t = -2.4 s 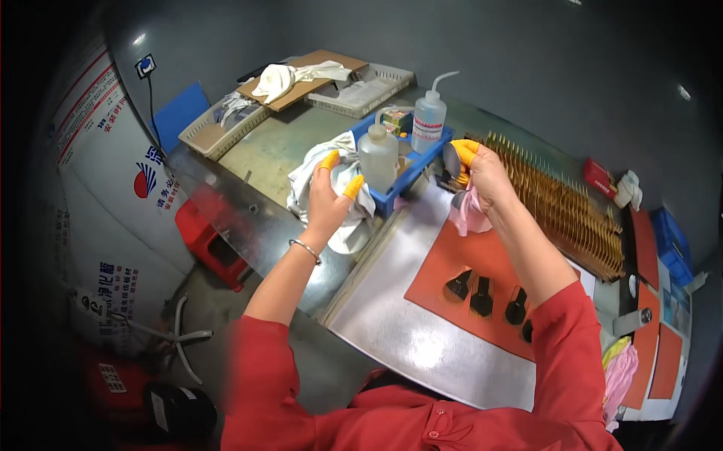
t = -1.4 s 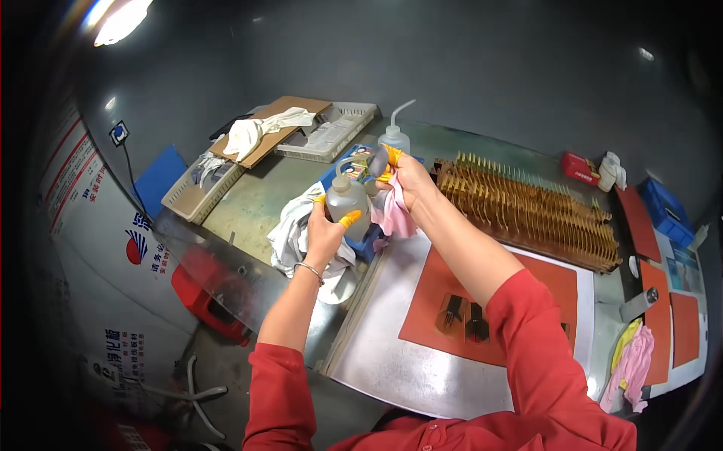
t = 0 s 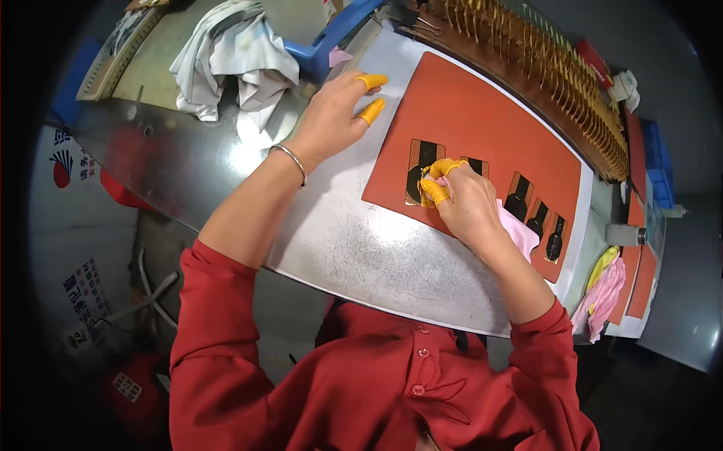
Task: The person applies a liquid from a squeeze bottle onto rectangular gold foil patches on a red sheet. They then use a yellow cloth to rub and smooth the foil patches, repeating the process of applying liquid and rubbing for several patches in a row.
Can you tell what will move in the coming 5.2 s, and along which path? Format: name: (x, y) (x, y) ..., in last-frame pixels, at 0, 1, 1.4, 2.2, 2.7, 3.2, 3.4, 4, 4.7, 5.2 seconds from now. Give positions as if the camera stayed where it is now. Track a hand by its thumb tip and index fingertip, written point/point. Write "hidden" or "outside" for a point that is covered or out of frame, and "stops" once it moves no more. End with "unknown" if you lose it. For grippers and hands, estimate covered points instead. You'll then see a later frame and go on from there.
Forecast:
round gray rubbing pad: (429, 186) (424, 168) (426, 174) (429, 158) (428, 188) (428, 187) (427, 189) (428, 159) (427, 180) (432, 182)
small pink cloth: (516, 231) (514, 230) (515, 218) (518, 208) (517, 226) (517, 223) (517, 222) (519, 200) (516, 208) (520, 212)
left hand: (376, 103)/(382, 82) (371, 96)/(377, 76) (370, 96)/(375, 77) (373, 95)/(377, 77) (368, 90)/(371, 73) (368, 90)/(371, 74) stops
right hand: (428, 183)/(436, 176) (427, 172)/(429, 166) (427, 176)/(430, 171) (425, 163)/(430, 159) (430, 192)/(430, 185) (430, 192)/(433, 187) (428, 195)/(434, 191) (429, 165)/(428, 158) (432, 178)/(433, 170) (433, 187)/(435, 179)

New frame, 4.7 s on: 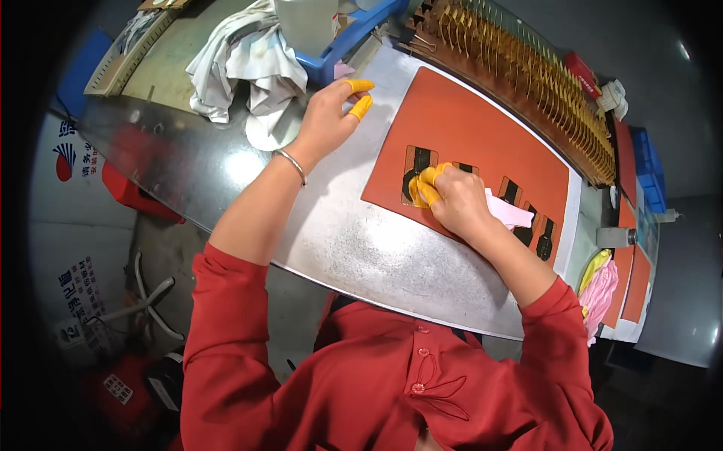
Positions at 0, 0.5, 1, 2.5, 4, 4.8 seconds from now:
round gray rubbing pad: (424, 186) (427, 188) (434, 168) (428, 155) (433, 164) (418, 191)
small pink cloth: (507, 211) (510, 215) (514, 209) (513, 192) (519, 194) (505, 186)
right hand: (428, 184)/(429, 177) (428, 192)/(430, 185) (432, 175)/(433, 170) (427, 158)/(428, 153) (432, 159)/(434, 153) (423, 199)/(423, 191)

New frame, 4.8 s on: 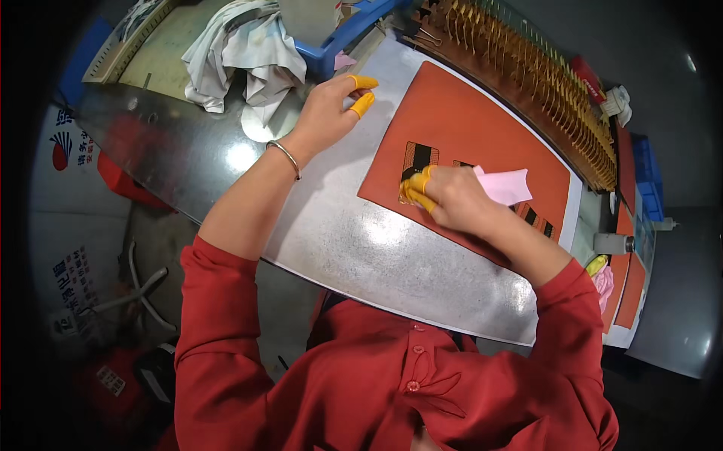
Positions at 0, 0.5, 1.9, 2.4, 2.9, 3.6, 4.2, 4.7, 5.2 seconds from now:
translucent squeeze bottle: (308, 19) (308, 19) (308, 19) (308, 19) (308, 19) (308, 19) (308, 19) (308, 19) outside
round gray rubbing pad: (415, 188) (416, 181) (413, 190) (425, 147) (415, 190) (405, 176) (509, 211) (400, 129) outside
small pink cloth: (504, 186) (505, 185) (501, 191) (511, 185) (507, 220) (497, 194) (509, 268) (462, 205) (408, 19)
left hand: (369, 100)/(372, 86) (372, 102)/(375, 89) (369, 101)/(373, 88) (371, 101)/(375, 90) (389, 128)/(395, 101) (377, 114)/(382, 94) (511, 237)/(529, 188) (424, 147)/(397, 75) (327, 20)/outside
right hand: (420, 196)/(420, 188) (422, 183)/(423, 177) (417, 193)/(417, 185) (419, 163)/(426, 159) (416, 197)/(425, 195) (409, 187)/(411, 182) (519, 195)/(507, 188) (410, 97)/(400, 100) outside

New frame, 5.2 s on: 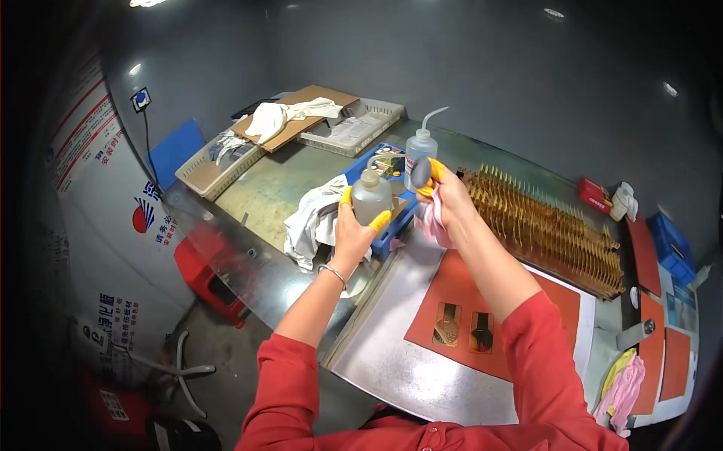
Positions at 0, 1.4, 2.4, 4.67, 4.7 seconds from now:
translucent squeeze bottle: (372, 200) (375, 214) stops
round gray rubbing pad: (421, 174) (556, 296) (481, 347) (485, 327) (485, 327)
small pink cloth: (433, 219) (569, 332) (538, 372) (543, 348) (545, 349)
left hand: (384, 215)/(353, 189) (413, 255)/(404, 228) (420, 265)/(422, 249) (420, 268)/(425, 257) (420, 268)/(425, 257)
right hand: (425, 160)/(419, 162) (558, 287)/(552, 287) (480, 346)/(483, 341) (482, 331)/(487, 327) (482, 332)/(486, 328)

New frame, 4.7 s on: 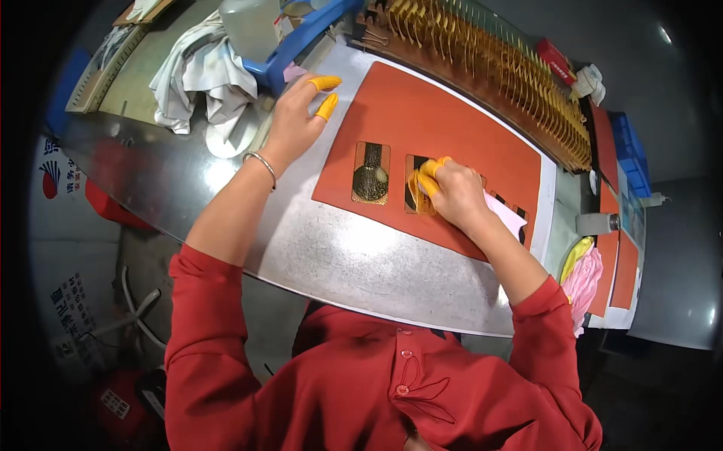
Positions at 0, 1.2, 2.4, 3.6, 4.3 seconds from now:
round gray rubbing pad: (426, 178) (432, 184) (428, 155) stops
small pink cloth: (506, 215) (509, 222) (505, 193) (507, 189) (506, 185)
right hand: (422, 185)/(427, 179) (429, 187)/(433, 182) (424, 159)/(424, 153) (426, 163)/(428, 157) (423, 166)/(424, 161)

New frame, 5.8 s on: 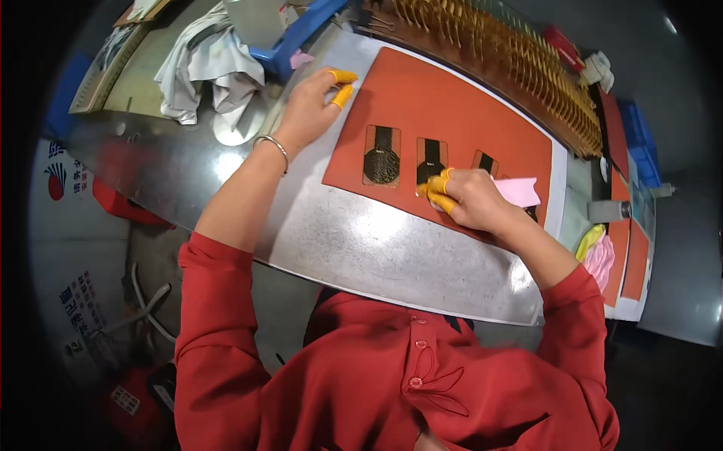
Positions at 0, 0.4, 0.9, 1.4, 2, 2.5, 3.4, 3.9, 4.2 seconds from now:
translucent squeeze bottle: (256, 19) (256, 19) (256, 19) (256, 19) (264, 14) (262, 13) (258, 5) stops
round gray rubbing pad: (436, 192) (394, 132) (381, 205) (569, 164) outside outside (530, 191) (477, 191) (474, 194)
small pink cloth: (516, 192) (484, 154) (469, 177) (567, 219) (330, 8) (327, 5) (568, 234) (533, 247) (533, 247)
left hand: (348, 91)/(355, 79) (350, 90)/(354, 81) (344, 93)/(349, 82) (333, 75)/(337, 56) (283, 25)/(246, 9) (278, 24)/(249, 12) (367, 72)/(355, 38) (349, 86)/(346, 63) (344, 85)/(342, 63)
right hand: (436, 198)/(437, 192) (388, 144)/(394, 139) (388, 212)/(389, 206) (577, 143)/(564, 135) outside outside (523, 176)/(520, 180) (474, 188)/(478, 184) (475, 190)/(477, 187)

